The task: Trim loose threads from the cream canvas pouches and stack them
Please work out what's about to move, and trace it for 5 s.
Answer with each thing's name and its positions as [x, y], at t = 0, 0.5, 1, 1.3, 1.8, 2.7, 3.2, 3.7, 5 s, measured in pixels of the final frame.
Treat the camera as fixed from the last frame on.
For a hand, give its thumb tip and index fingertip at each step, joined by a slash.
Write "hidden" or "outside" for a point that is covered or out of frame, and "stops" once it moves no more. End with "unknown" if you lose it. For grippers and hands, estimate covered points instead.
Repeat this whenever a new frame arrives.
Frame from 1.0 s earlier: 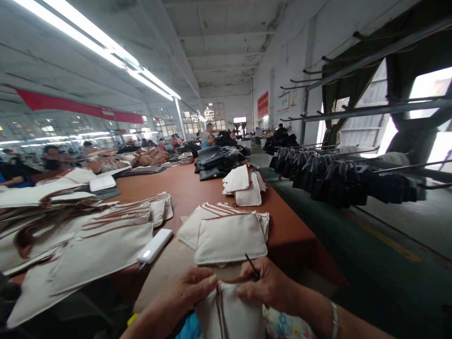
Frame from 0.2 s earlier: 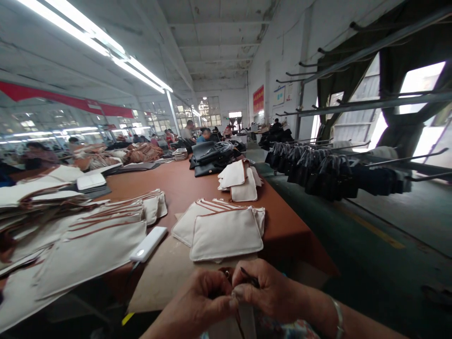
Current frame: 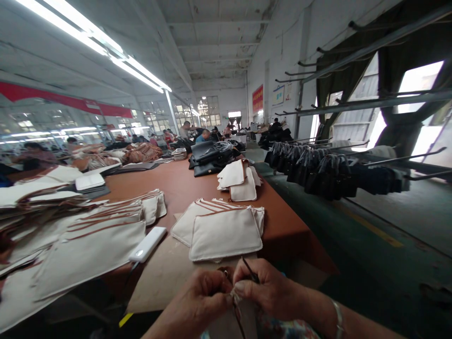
cream canvas pouch with brown trim: [234, 318] [239, 318] [242, 317] [244, 321] [247, 317] [254, 317] [264, 327] [253, 326] [256, 326]
small dark thread snips: [251, 272] [250, 272] [258, 265] [257, 269] [258, 304] [260, 301] [252, 288] [262, 299] [264, 277]
left hand: [236, 301]/[233, 310] [233, 302]/[231, 309] [245, 300]/[237, 312] [247, 301]/[236, 313] [246, 299]/[242, 313] [241, 308]/[238, 313] unknown
right hand: [238, 292]/[242, 296] [242, 304]/[243, 301] [247, 299]/[243, 297] [243, 291]/[246, 290] [262, 318]/outside [273, 312]/[273, 316] [257, 297]/[258, 315] [259, 319]/[250, 306] [246, 295]/[255, 302]

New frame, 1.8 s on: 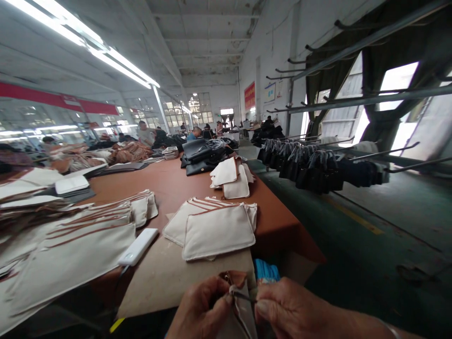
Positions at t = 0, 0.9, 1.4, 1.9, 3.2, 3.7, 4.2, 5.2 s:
cream canvas pouch with brown trim: [239, 313] [245, 311] [256, 320] [244, 320] [248, 320] [246, 320] [234, 323] [247, 312]
small dark thread snips: [249, 299] [252, 296] [243, 284] [253, 294] [255, 272] [254, 279] [247, 280] [262, 277]
left hand: [237, 295]/[233, 309] [233, 304]/[229, 309] unknown
right hand: [252, 312]/[269, 334] [264, 305]/[264, 308] [248, 292]/[250, 309] [250, 313]/[241, 301] [237, 291]/[246, 296] [245, 298]/[247, 301] [253, 309]/[243, 310] [249, 289]/[263, 299]

